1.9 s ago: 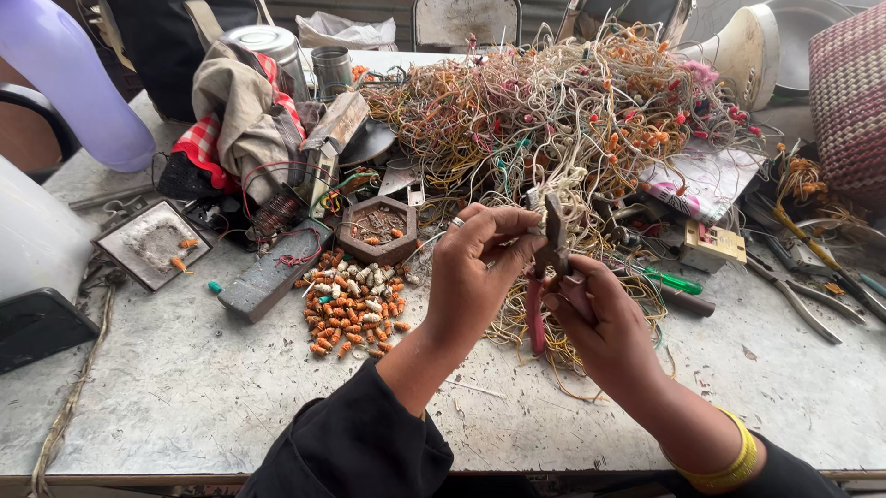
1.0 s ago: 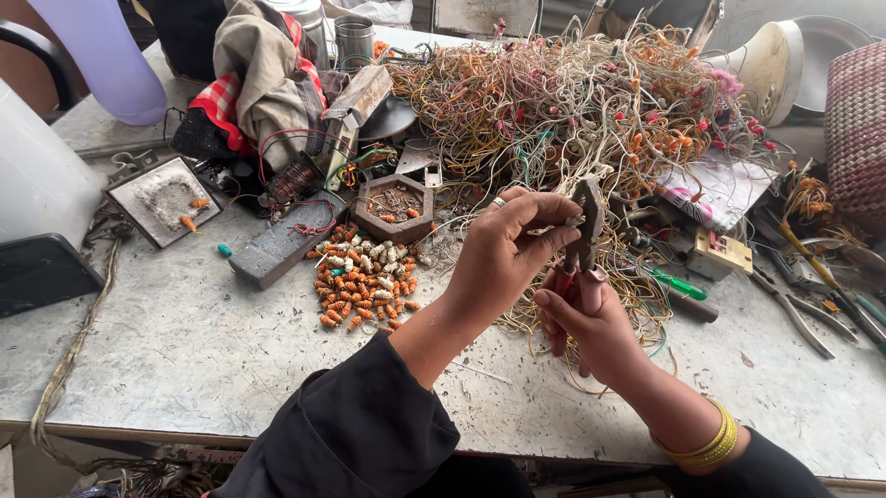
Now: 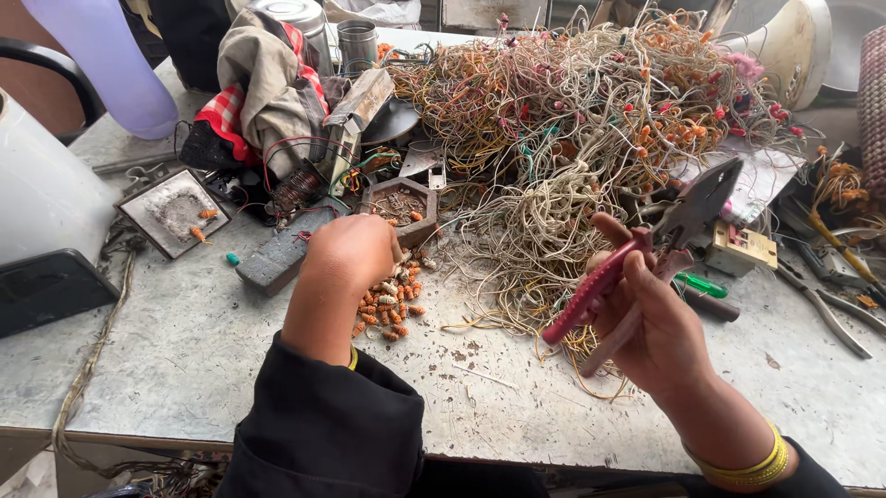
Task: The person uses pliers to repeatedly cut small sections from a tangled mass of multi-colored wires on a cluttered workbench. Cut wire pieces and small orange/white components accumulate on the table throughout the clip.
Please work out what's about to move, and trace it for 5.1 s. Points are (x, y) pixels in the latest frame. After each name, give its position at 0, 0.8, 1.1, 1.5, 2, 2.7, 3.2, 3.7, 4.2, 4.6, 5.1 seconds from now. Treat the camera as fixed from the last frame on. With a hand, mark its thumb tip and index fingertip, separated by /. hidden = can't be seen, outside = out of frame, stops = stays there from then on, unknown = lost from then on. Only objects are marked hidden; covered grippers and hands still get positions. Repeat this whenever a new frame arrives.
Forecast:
red-handled pliers: (647, 256) (600, 271) (581, 279) (549, 298) (541, 302) (550, 295) (551, 295) (549, 297) (556, 293) (560, 291) (570, 293)
small white bulb holder: hidden hidden (570, 149) (539, 154) (526, 189) (542, 206) (547, 210) (543, 206) (552, 221) (559, 226) (550, 210)
left hand: (388, 261)/(400, 257) (564, 178)/(554, 158) (560, 171)/(555, 164) (538, 161)/(538, 170) (530, 198)/(532, 176) (538, 200)/(532, 189) (542, 210)/(544, 194) (524, 222)/(542, 201) (543, 225)/(547, 215) (554, 233)/(561, 225) (551, 227)/(559, 199)
right hand: (639, 256)/(600, 217) (583, 274)/(554, 259) (568, 284)/(534, 271) (541, 306)/(515, 309) (535, 312)/(509, 295) (542, 316)/(525, 276) (544, 312)/(530, 280) (543, 317)/(528, 285) (552, 309)/(533, 265) (554, 306)/(532, 282) (555, 299)/(534, 268)

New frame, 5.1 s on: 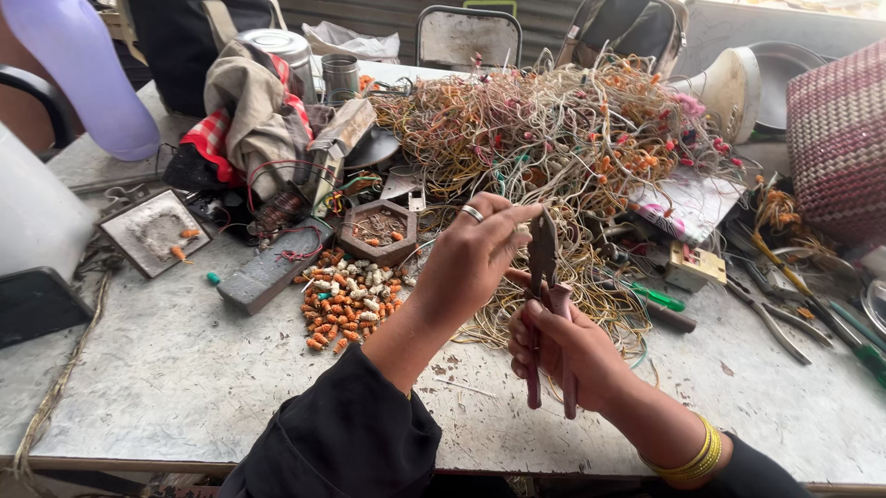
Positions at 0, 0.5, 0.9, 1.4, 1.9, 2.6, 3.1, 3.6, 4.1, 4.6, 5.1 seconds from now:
red-handled pliers: (547, 300) (524, 305) (526, 304) (532, 304) (550, 297) (545, 302) (546, 305) (554, 295) (646, 278) (622, 280) (560, 300)
small white bulb holder: (527, 221) (486, 186) (531, 229) (531, 246) (540, 242) (535, 240) (513, 226) hidden hidden hidden hidden
left hand: (529, 237)/(535, 211) (478, 188)/(481, 174) (523, 233)/(526, 220) (519, 241)/(531, 234) (546, 251)/(540, 237) (539, 251)/(537, 221) (512, 223)/(508, 217) (374, 234)/(350, 227) (510, 279)/(510, 272) (537, 306)/(536, 312) (488, 231)/(484, 196)
right hand: (533, 306)/(512, 278) (535, 324)/(505, 282) (537, 316)/(499, 278) (538, 315)/(503, 276) (539, 310)/(511, 288) (533, 315)/(519, 289) (529, 316)/(511, 294) (556, 291)/(524, 284) (670, 264)/(618, 251) (635, 262)/(595, 255) (567, 298)/(520, 283)

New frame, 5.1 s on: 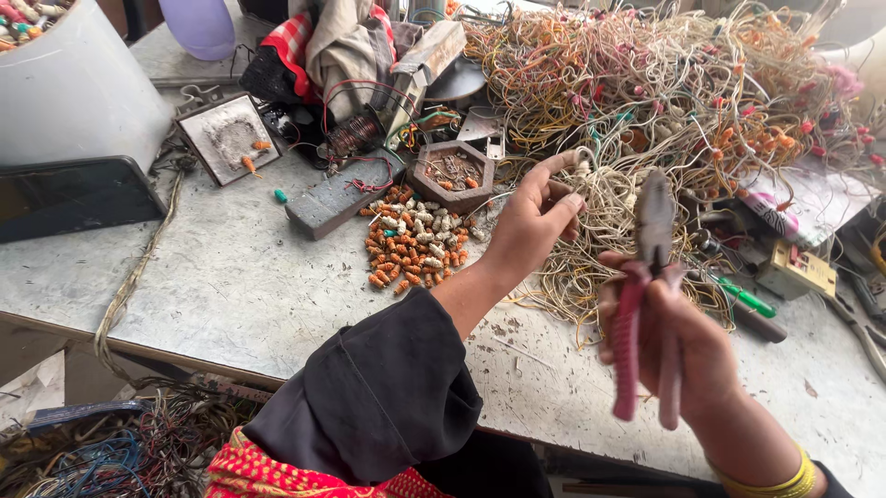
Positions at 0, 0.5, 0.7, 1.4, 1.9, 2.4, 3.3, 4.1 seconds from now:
red-handled pliers: (652, 286) (583, 303) (586, 297) (600, 294) (607, 294) (616, 290) (598, 295) (598, 298)
small white bulb holder: (581, 166) (576, 176) (583, 185) (607, 213) (611, 222) (586, 185) (591, 182) (629, 192)
left hand: (578, 197)/(580, 157) (580, 184)/(587, 177) (590, 198)/(594, 184) (605, 220)/(607, 212) (608, 227)/(616, 220) (575, 183)/(589, 178) (580, 188)/(585, 174) (614, 204)/(630, 189)
right hand: (664, 285)/(607, 260) (595, 303)/(550, 281) (596, 300)/(554, 278) (606, 299)/(573, 261) (606, 293)/(580, 273) (612, 288)/(575, 259) (594, 305)/(581, 289) (601, 312)/(580, 295)

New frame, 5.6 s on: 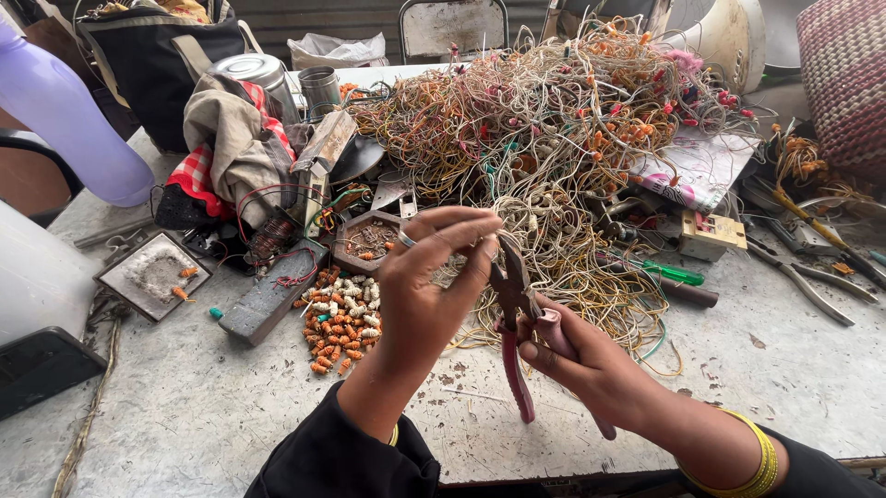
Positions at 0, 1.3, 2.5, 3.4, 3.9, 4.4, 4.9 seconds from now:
red-handled pliers: (529, 321) (538, 307) (541, 306) (552, 305) (551, 310) (599, 278) (610, 266)
small white bulb holder: (496, 232) (521, 253) (524, 254) (528, 256) (516, 262) hidden hidden
left hand: (490, 240)/(495, 223) (520, 263)/(520, 241) (516, 269)/(519, 252) (533, 269)/(521, 250) (521, 271)/(518, 249) (359, 286)/(360, 287) (491, 236)/(508, 231)
right hand: (527, 347)/(517, 313) (532, 341)/(528, 280) (536, 340)/(534, 282) (524, 343)/(529, 307) (526, 336)/(525, 331) (596, 259)/(563, 264) (606, 261)/(578, 253)

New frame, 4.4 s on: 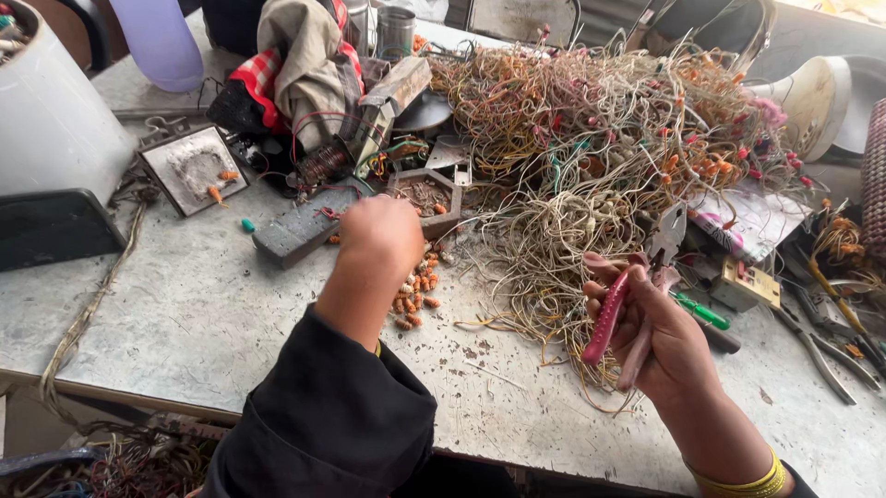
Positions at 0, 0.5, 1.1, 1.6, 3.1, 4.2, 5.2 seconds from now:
red-handled pliers: (641, 288) (656, 279) (651, 267) (620, 268) (579, 288) (595, 288) (565, 303)
small white bulb holder: hidden hidden hidden (549, 197) (579, 221) (590, 229) (543, 190)
left hand: (401, 234)/(399, 235) (552, 219)/(569, 219) (572, 205)/(588, 203) (541, 200)/(551, 191) (571, 222)/(575, 208) (585, 231)/(588, 217) (537, 193)/(546, 173)
right hand: (645, 269)/(607, 266) (657, 272)/(626, 259) (637, 289)/(672, 221) (602, 306)/(704, 222) (589, 314)/(581, 273) (578, 301)/(576, 282) (576, 325)/(552, 295)

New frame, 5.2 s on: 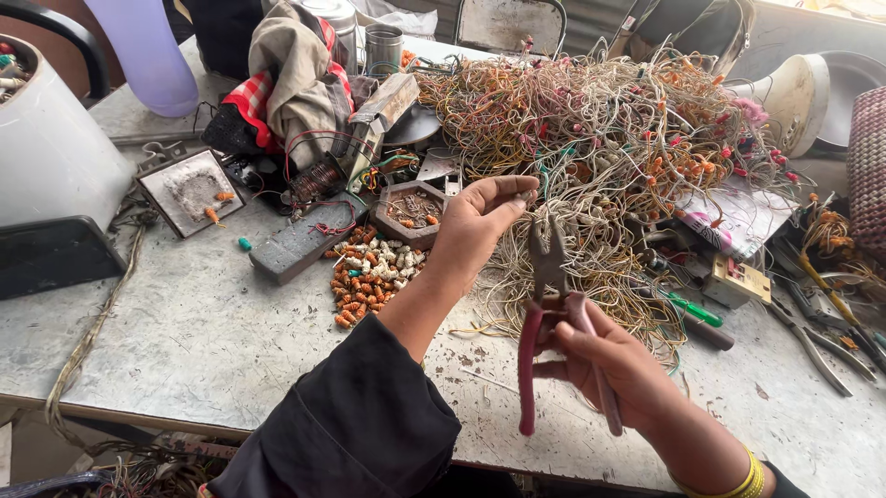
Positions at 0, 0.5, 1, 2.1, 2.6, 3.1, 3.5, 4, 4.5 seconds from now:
red-handled pliers: (554, 308) (559, 304) (563, 297) (578, 304) (593, 299) (653, 278) (696, 266) (655, 265) (624, 282)
small white bulb holder: (527, 198) (561, 220) (574, 235) (572, 245) (548, 212) hidden hidden hidden hidden
left hand: (522, 201)/(530, 181) (556, 227)/(564, 200) (567, 247)/(581, 223) (571, 248)/(578, 237) (544, 215)/(550, 204) (396, 216)/(384, 209) (573, 234)/(569, 227) (533, 235)/(545, 235) (551, 230)/(559, 225)
right hand: (565, 330)/(541, 301) (562, 324)/(548, 295) (565, 319)/(558, 277) (564, 320)/(558, 298) (582, 301)/(560, 285) (662, 274)/(641, 262) (706, 265)/(682, 245) (661, 259)/(640, 253) (632, 277)/(610, 266)

